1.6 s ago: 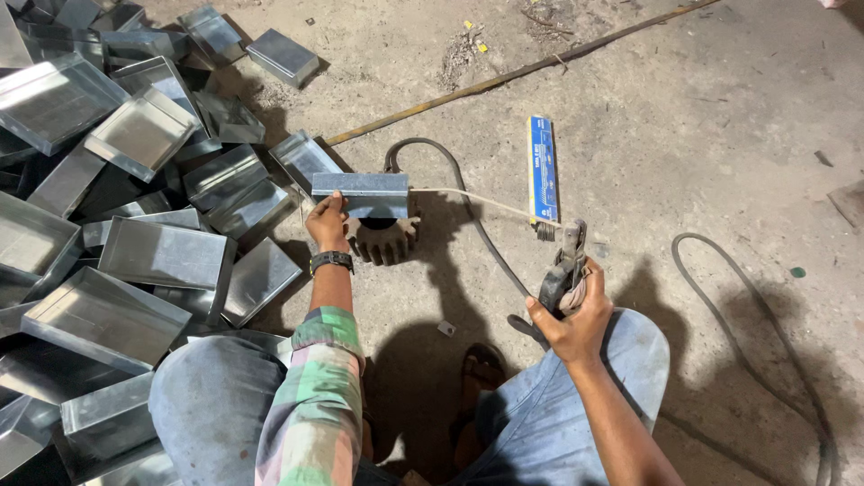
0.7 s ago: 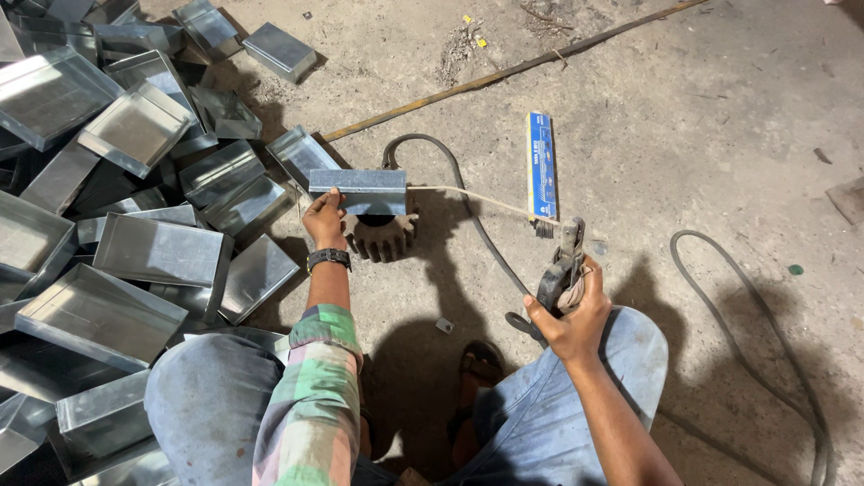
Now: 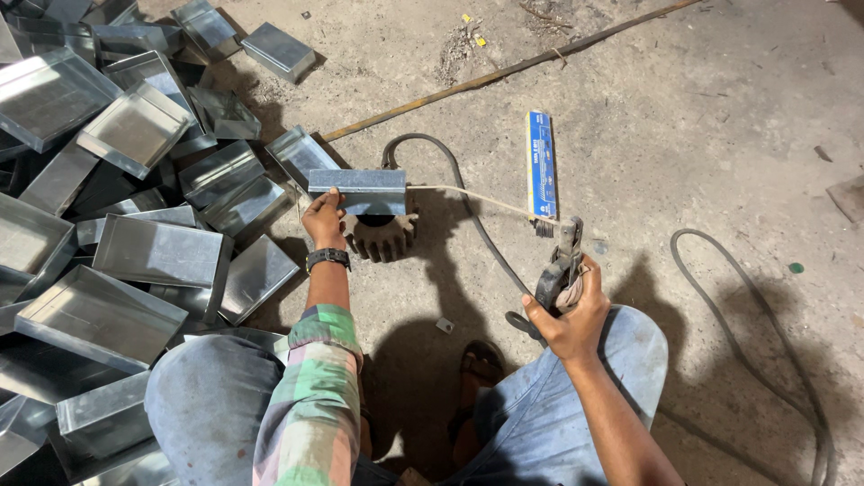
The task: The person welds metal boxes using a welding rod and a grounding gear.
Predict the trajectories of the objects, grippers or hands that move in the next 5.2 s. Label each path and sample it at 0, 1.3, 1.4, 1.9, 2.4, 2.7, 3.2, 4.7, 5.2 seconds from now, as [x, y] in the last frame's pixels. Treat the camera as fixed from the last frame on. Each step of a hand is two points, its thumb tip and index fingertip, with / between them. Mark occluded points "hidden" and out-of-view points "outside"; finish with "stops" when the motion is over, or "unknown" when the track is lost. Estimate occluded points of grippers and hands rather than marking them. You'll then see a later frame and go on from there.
welding electrode holder with rod: [560, 266] [558, 264] [563, 264] [559, 267] [556, 265] [556, 264] [569, 270] [542, 274] [538, 267]
small sheet metal box: [358, 192] [352, 189] [352, 188] [356, 190] [356, 189] [354, 189] [354, 190] [356, 204] [340, 205]
left hand: [334, 188]/[338, 193] [336, 193]/[337, 194] [335, 192]/[337, 196] [332, 187]/[335, 194] [332, 190]/[333, 194] [334, 193]/[333, 193] [330, 189]/[333, 195] [319, 164]/[321, 159] [276, 170]/[276, 169]
right hand: [530, 294]/[568, 254] [525, 297]/[568, 257] [533, 299]/[567, 258] [526, 294]/[567, 253] [524, 293]/[563, 254] [524, 292]/[560, 254] [532, 291]/[578, 255] [514, 297]/[554, 257] [506, 295]/[546, 255]

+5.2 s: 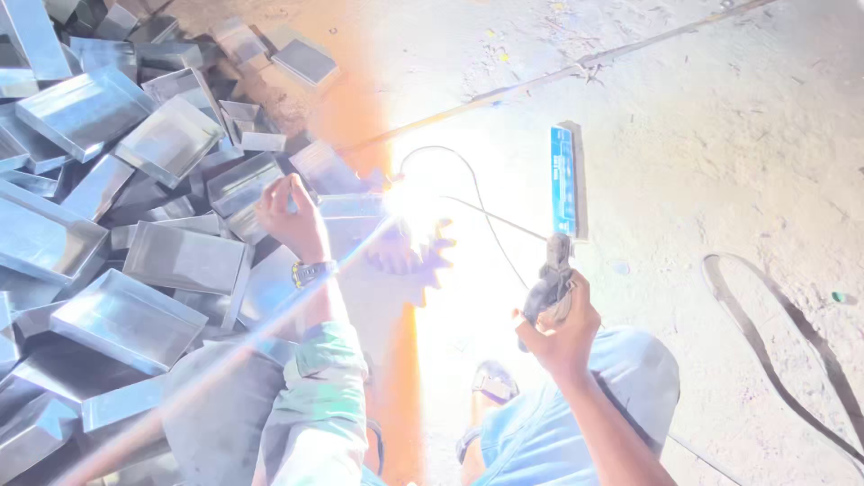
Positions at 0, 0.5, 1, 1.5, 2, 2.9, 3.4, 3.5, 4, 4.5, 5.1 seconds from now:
welding electrode holder with rod: [551, 283] [549, 285] [549, 286] [550, 284] [555, 284] [546, 229] [563, 209] [566, 190] [578, 188] [598, 185] [582, 188]
small sheet metal box: [354, 215] [354, 215] [369, 214] [371, 217] [369, 216] [390, 240] [380, 243] [373, 241] [365, 199] stops
left hand: [296, 181]/[295, 180] [316, 180]/[314, 186] [367, 206]/[356, 182] [334, 179]/[338, 168] [339, 178]/[339, 165] [380, 262]/[388, 258] [368, 210]/[373, 222] [359, 206]/[356, 203] [351, 188]/[352, 198] [306, 213]/[307, 223] [293, 217]/[292, 223]
right hand: [517, 310]/[559, 272] [516, 313]/[553, 274] [514, 312]/[563, 270] [516, 313]/[555, 273] [521, 310]/[564, 272] [518, 247]/[551, 220] [541, 231]/[565, 204] [547, 212]/[568, 178] [562, 210]/[578, 168] [584, 206]/[592, 167] [566, 211]/[579, 171]

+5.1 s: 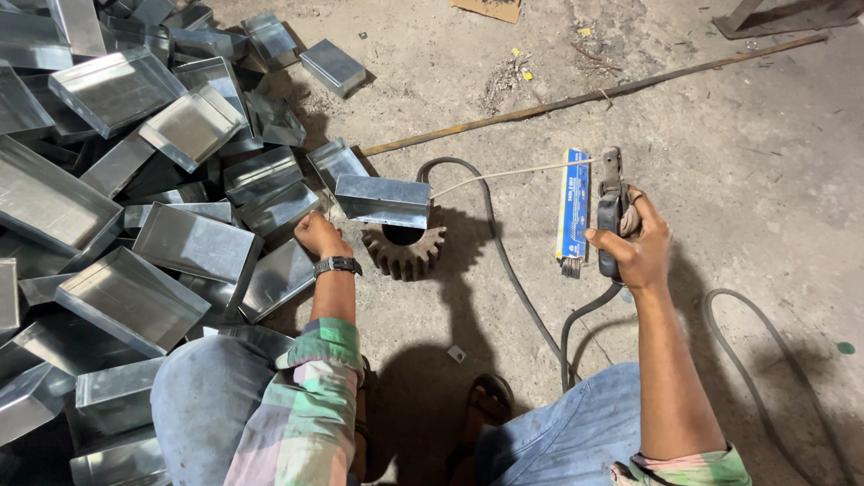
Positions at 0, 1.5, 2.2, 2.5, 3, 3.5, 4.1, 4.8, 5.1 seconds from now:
welding electrode holder with rod: [610, 212] [612, 208] [613, 212] [611, 214] [613, 212] [625, 212] [632, 213] [623, 216] [616, 216]
left hand: [315, 211]/[313, 217] [312, 209]/[313, 209] [313, 208]/[314, 207] [314, 209]/[315, 211] [316, 211]/[318, 216] [343, 203]/[343, 211] [373, 182]/[372, 184] [380, 181]/[386, 182] [298, 151]/[297, 150]
right hand: [592, 233]/[609, 195] [594, 232]/[612, 191] [596, 236]/[611, 194] [591, 236]/[611, 196] [592, 233]/[611, 191] [608, 234]/[622, 196] [611, 231]/[626, 197] [605, 238]/[623, 196] [596, 239]/[614, 198]

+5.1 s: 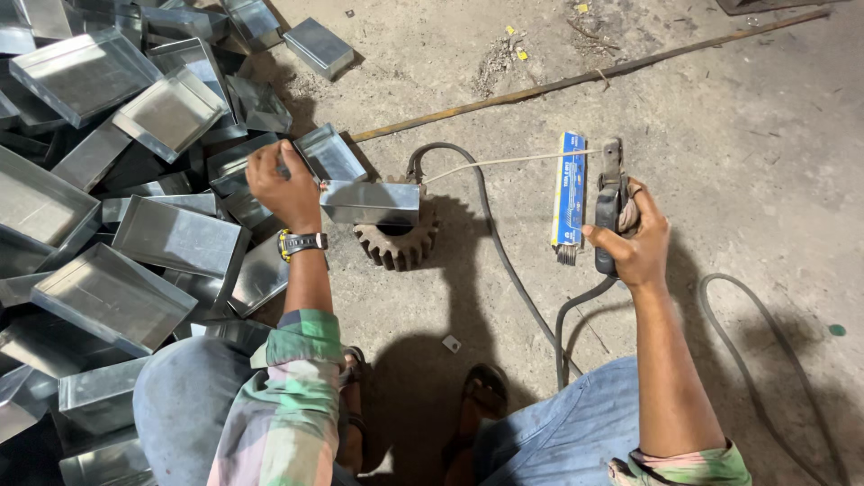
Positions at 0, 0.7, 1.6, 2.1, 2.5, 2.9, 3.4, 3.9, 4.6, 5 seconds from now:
welding electrode holder with rod: [609, 203] [598, 203] [606, 202] [599, 204] [598, 202] [612, 198] [626, 198] [628, 198] [661, 198] [770, 231]
small sheet metal box: [370, 203] [370, 203] [370, 203] [370, 203] [370, 203] [370, 203] [374, 207] [373, 222] [368, 207] [394, 236]
left hand: [283, 143]/[282, 143] [276, 142]/[277, 142] [283, 145]/[283, 144] [281, 142]/[283, 140] [285, 141]/[286, 140] [303, 146]/[300, 145] [366, 216]/[371, 198] [393, 217]/[388, 219] [362, 205]/[360, 206] [391, 222]/[393, 222]
right hand: [589, 227]/[607, 184] [582, 227]/[599, 187] [583, 224]/[608, 181] [580, 230]/[601, 184] [578, 230]/[597, 182] [587, 223]/[610, 184] [603, 219]/[624, 180] [608, 218]/[625, 183] [636, 213]/[657, 182] [749, 223]/[785, 219]

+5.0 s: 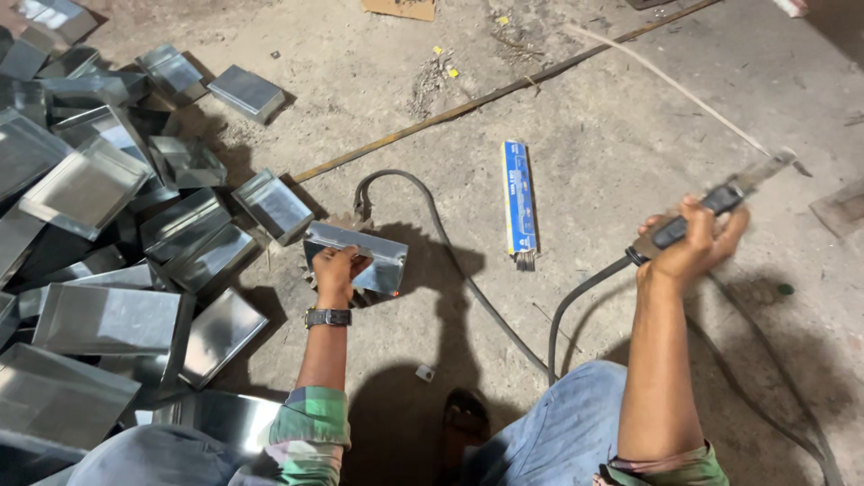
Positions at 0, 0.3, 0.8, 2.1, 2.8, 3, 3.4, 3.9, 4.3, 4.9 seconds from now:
welding electrode holder with rod: [709, 209] [730, 225] [709, 224] [646, 229] [588, 232] [567, 236] [547, 235] [533, 233] stops
small sheet metal box: [356, 261] [379, 271] [415, 1] hidden hidden hidden hidden hidden hidden hidden
small sheet metal box: hidden hidden hidden [314, 266] [333, 238] [332, 232] [333, 230] [322, 229] stops
left hand: [353, 246]/[355, 246] [377, 248]/[380, 248] [347, 141]/[336, 135] [329, 261]/[320, 218] [339, 241]/[343, 217] [340, 237]/[346, 209] [319, 231]/[302, 206] [263, 271]/[258, 265] [261, 278]/[256, 273] [263, 278]/[256, 273]
right hand: [689, 205]/[720, 196] [720, 220]/[739, 219] [694, 221]/[710, 217] [624, 232]/[643, 224] [569, 254]/[589, 211] [549, 259]/[570, 214] [529, 262]/[548, 212] [515, 261]/[538, 209] stops

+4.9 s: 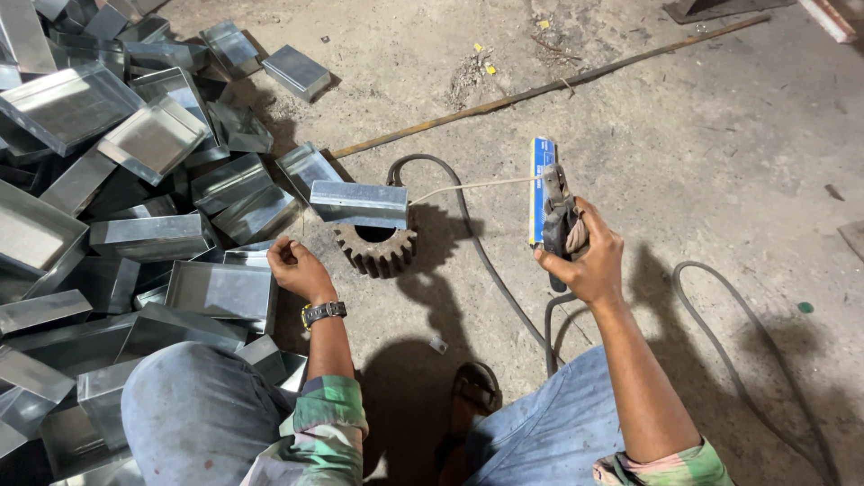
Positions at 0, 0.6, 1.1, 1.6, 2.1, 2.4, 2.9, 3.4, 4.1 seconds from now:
welding electrode holder with rod: [556, 223] [554, 223] [557, 223] [556, 226] [566, 221] [559, 225] [554, 225] [558, 223] [589, 218]
left hand: [294, 246]/[288, 240] [292, 249]/[287, 244] [289, 245]/[285, 241] [290, 245]/[286, 242] [293, 244]/[289, 242] [296, 243]/[292, 240] [303, 243]/[299, 240] [308, 237]/[302, 237] [351, 187]/[342, 192]
right hand: [541, 248]/[566, 199] [541, 251]/[560, 201] [538, 250]/[563, 199] [538, 250]/[560, 203] [541, 245]/[566, 199] [539, 250]/[565, 200] [539, 250]/[564, 199] [545, 257]/[558, 208] [565, 240]/[594, 199]

